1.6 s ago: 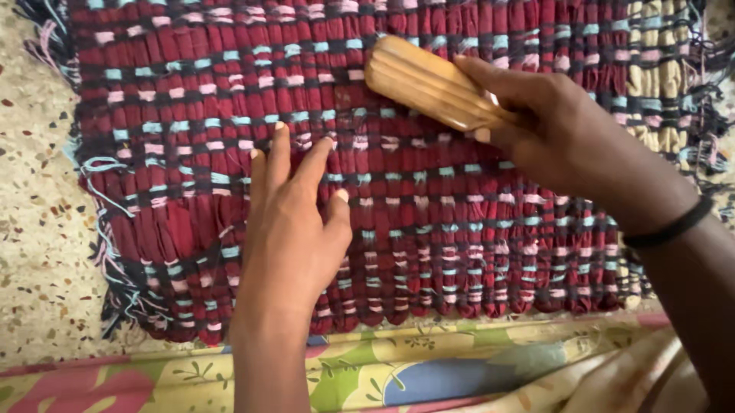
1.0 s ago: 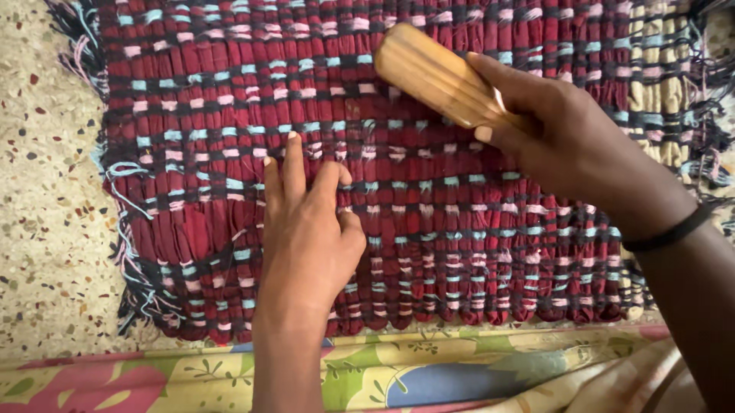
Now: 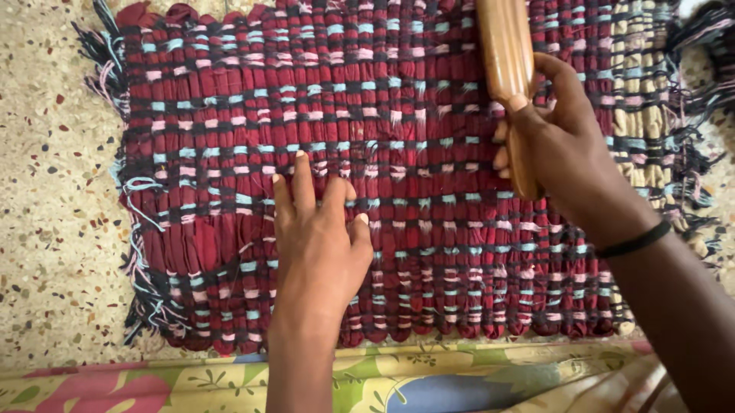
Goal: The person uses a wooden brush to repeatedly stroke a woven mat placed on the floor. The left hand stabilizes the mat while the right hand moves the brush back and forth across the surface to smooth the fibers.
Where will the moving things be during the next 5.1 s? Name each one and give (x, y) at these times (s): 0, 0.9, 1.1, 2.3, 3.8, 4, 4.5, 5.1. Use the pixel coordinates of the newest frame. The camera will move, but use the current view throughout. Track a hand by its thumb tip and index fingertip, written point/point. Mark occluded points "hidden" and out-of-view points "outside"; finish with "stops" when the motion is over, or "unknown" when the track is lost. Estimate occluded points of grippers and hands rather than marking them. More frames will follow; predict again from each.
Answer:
wooden brush: (510, 75) (545, 59) (583, 59) (621, 44) (671, 81) (675, 82) (689, 119) (678, 163)
left hand: (361, 221)/(348, 184) (357, 207)/(336, 166) (361, 205)/(335, 166) (366, 214)/(334, 164) (515, 96)/(483, 44) (511, 98)/(482, 45) (506, 99)/(478, 49) (504, 96)/(476, 46)
right hand: (519, 104)/(533, 59) (542, 78)/(529, 107) (564, 79)/(534, 109) (622, 48)/(588, 95) (712, 88)/(702, 103) (725, 85)/(715, 107) outside (722, 148)/(708, 158)

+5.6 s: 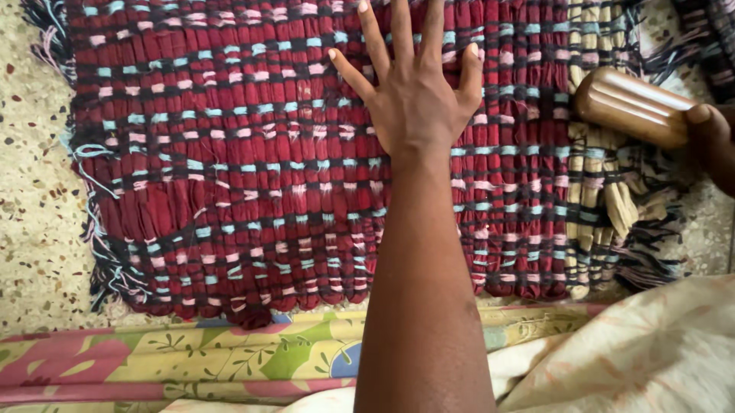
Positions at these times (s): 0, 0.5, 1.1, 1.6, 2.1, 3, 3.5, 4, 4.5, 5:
wooden brush: (648, 112) (641, 138) (622, 179) (636, 194) (630, 223) (572, 202) (541, 205) (503, 189) (407, 136) (403, 184)
left hand: (467, 53)/outside (468, 47)/outside (470, 44)/outside (466, 50)/outside (471, 47)/outside (470, 46)/outside (468, 50)/outside (462, 63)/(431, 13) (283, 218)/(281, 191) (263, 142)/(271, 129)
right hand: (680, 121)/(663, 137) (684, 132)/(669, 146) (667, 165)/(660, 170) (670, 205)/(680, 207) (675, 218)/(695, 223) (610, 201)/(626, 196) (576, 192)/(584, 200) (547, 185)/(588, 184) (453, 168)/(476, 175) (436, 232)/(457, 225)

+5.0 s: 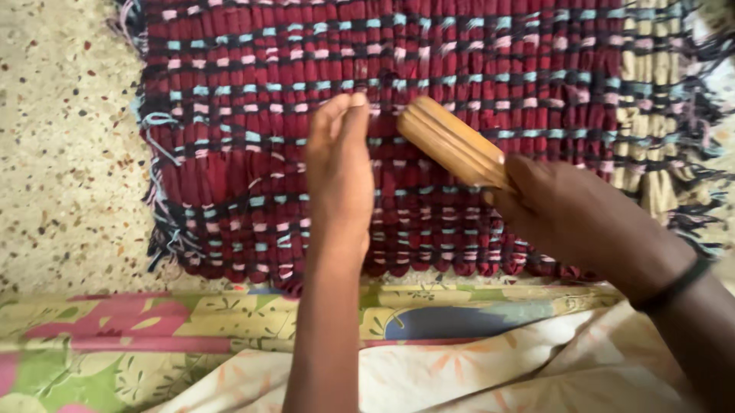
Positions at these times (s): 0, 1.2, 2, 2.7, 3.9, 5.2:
wooden brush: (463, 150) (447, 143) (442, 151) (454, 170) (443, 145) (438, 134)
left hand: (356, 99)/(352, 97) (406, 108)/(388, 106) (411, 120)/(392, 108) (405, 118)/(389, 107) (369, 109)/(365, 115) (284, 107)/(303, 93)
right hand: (492, 193)/(511, 189) (492, 175)/(512, 183) (484, 178)/(508, 181) (503, 177)/(489, 173) (474, 145)/(466, 134) (474, 146)/(457, 124)

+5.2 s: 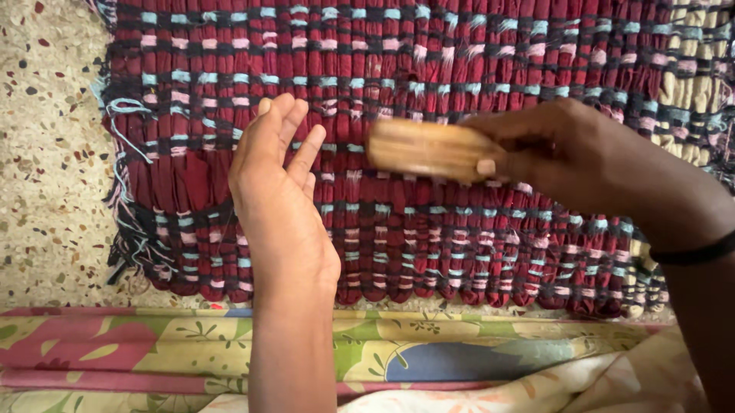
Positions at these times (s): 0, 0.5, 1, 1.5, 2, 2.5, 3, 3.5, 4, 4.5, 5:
wooden brush: (446, 153) (441, 175) (423, 176) (412, 153) (426, 119) (422, 145) (420, 154) (420, 146) (416, 148) (404, 178) (436, 93)
left hand: (261, 114)/(285, 93) (260, 115)/(286, 96) (253, 117)/(280, 95) (258, 116)/(286, 95) (268, 117)/(290, 98) (278, 120)/(288, 102) (344, 194)/(303, 189) (297, 164)/(295, 180) (303, 122)/(319, 125) (299, 108)/(314, 103) (291, 106)/(308, 99)
right hand: (488, 171)/(467, 141) (486, 185)/(448, 164) (466, 180)/(428, 158) (451, 174)/(428, 126) (451, 162)/(429, 108) (452, 176)/(428, 126) (449, 189)/(429, 128) (448, 183)/(427, 123) (440, 183)/(421, 120) (436, 207)/(411, 153) (466, 154)/(457, 72)

